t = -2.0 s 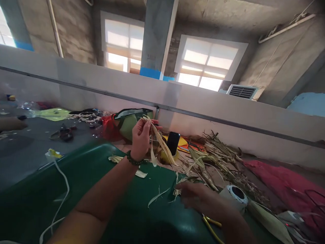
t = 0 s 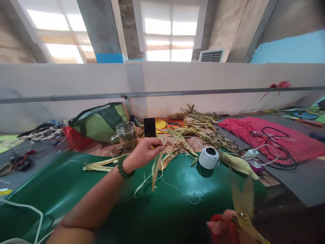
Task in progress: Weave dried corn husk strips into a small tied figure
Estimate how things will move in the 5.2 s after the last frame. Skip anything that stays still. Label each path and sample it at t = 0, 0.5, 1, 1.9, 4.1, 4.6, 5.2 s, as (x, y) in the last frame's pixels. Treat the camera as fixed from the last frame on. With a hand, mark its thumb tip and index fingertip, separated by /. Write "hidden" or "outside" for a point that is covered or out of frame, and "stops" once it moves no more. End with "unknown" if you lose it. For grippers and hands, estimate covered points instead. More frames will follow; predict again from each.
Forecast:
tied bundle of corn husk strips: (158, 159) (157, 157) (159, 161) (170, 180) (153, 160) (144, 135) (137, 132)
scissors with red and yellow handles: hidden hidden hidden (197, 173) hidden (200, 174) (179, 190)
left hand: (166, 147)/(162, 153) (165, 151)/(165, 150) (164, 146)/(168, 144) (181, 168)/(175, 171) (161, 149)/(164, 133) (145, 131)/(143, 121) (134, 124)/(132, 117)

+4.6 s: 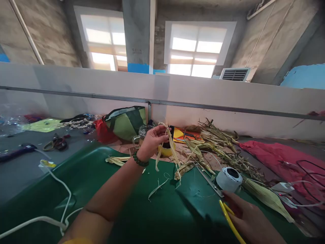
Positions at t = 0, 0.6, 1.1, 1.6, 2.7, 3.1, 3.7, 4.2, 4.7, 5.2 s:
tied bundle of corn husk strips: (170, 140) (163, 136) (173, 145) (176, 143) (192, 142) (203, 139) (176, 155) (180, 148) (193, 133) (191, 136)
scissors with red and yellow handles: (219, 194) (193, 205) (191, 201) stops
left hand: (172, 136)/(170, 127) (163, 128)/(160, 121) (176, 137)/(175, 132) (181, 149)/(175, 148) (176, 141)/(175, 147) (168, 140)/(168, 144) (178, 144)/(178, 147) (179, 149)/(177, 150) (182, 152)/(185, 152) (188, 149)/(185, 160)
right hand: (222, 208)/(216, 196) (205, 207)/(199, 196) (174, 145)/(172, 138) (177, 143)/(177, 137) (188, 136)/(189, 141) (201, 134)/(202, 137) (174, 149)/(177, 159) (187, 142)/(182, 143) (182, 139)/(184, 151) (181, 141)/(185, 155)

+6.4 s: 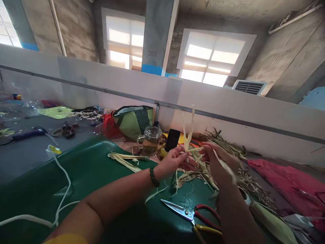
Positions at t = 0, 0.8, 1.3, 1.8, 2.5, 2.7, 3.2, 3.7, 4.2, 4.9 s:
tied bundle of corn husk strips: (190, 147) (187, 149) (189, 148) (172, 159) (171, 157) (168, 157) (167, 157) (164, 163) (162, 158) (168, 162)
left hand: (193, 153)/(190, 155) (189, 152)/(184, 155) (191, 152)/(183, 154) (172, 160)/(167, 162) (170, 165)/(167, 167) (167, 161)/(164, 163) (166, 160)/(163, 162) (166, 160)/(162, 160) (166, 161)/(163, 159) (171, 169)/(166, 171)
right hand: (205, 146)/(200, 146) (204, 145)/(198, 142) (203, 142)/(207, 156) unknown

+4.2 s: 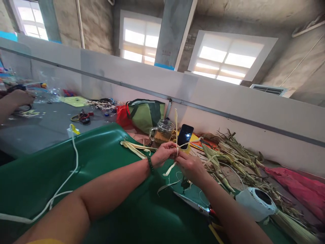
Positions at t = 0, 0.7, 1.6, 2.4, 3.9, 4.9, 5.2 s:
tied bundle of corn husk strips: (177, 148) (185, 152) (186, 148) (184, 153) (186, 163) (183, 149) (182, 149)
left hand: (183, 151)/(178, 150) (188, 159)/(181, 162) (184, 149)/(184, 151) (188, 154)/(183, 160) (191, 170)/(177, 172) (185, 149)/(185, 152) (184, 148)/(181, 152)
right hand: (177, 159)/(176, 162) (177, 155)/(173, 155) (188, 145)/(187, 152) (190, 144)/(195, 157) (183, 150)/(184, 155) (184, 151)/(182, 152) (182, 151)/(181, 153)

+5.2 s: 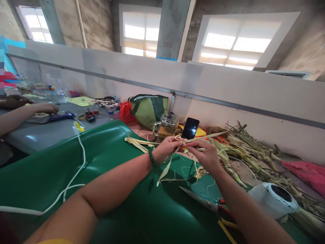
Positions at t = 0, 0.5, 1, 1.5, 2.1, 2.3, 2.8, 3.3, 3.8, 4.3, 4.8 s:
right hand: (186, 145)/(185, 147) (184, 148)/(184, 151) (182, 150)/(184, 155) (179, 153)/(176, 156) (194, 137)/(196, 149) (193, 140)/(194, 147) (194, 138)/(194, 149) (198, 137)/(195, 149) (192, 145)/(190, 144) (194, 142)/(194, 140) (195, 143)/(193, 144)

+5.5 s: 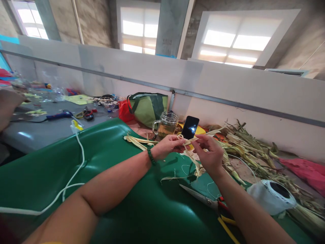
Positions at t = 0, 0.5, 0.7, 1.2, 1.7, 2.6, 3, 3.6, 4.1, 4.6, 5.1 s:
tied bundle of corn husk strips: (191, 140) (193, 141) (193, 140) (193, 140) (192, 142) (194, 141) (195, 141) (193, 139) (193, 140) (192, 141) (186, 147)
left hand: (190, 140)/(187, 146) (190, 140)/(187, 145) (190, 140)/(187, 144) (190, 139)/(184, 143) (190, 141)/(185, 145) (192, 144)/(190, 145) (192, 144)/(189, 145) (190, 142)/(185, 143) (190, 139)/(188, 144) (192, 141)/(186, 145) (186, 134)/(180, 139)
right hand: (192, 141)/(195, 138) (193, 143)/(192, 144) (194, 142)/(194, 143) (192, 145)/(192, 146) (190, 149)/(192, 142) (201, 140)/(209, 134) (205, 138)/(213, 125) (194, 139)/(194, 144) (192, 138)/(194, 145) (190, 140)/(193, 146) (181, 153)/(180, 155)

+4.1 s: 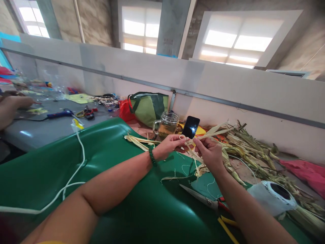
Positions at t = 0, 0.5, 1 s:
tied bundle of corn husk strips: (193, 140) (193, 141) (186, 147)
left hand: (191, 139)/(189, 144) (192, 141)/(187, 145) (186, 134)/(181, 139)
right hand: (193, 138)/(195, 146) (191, 140)/(194, 146) (181, 153)/(180, 155)

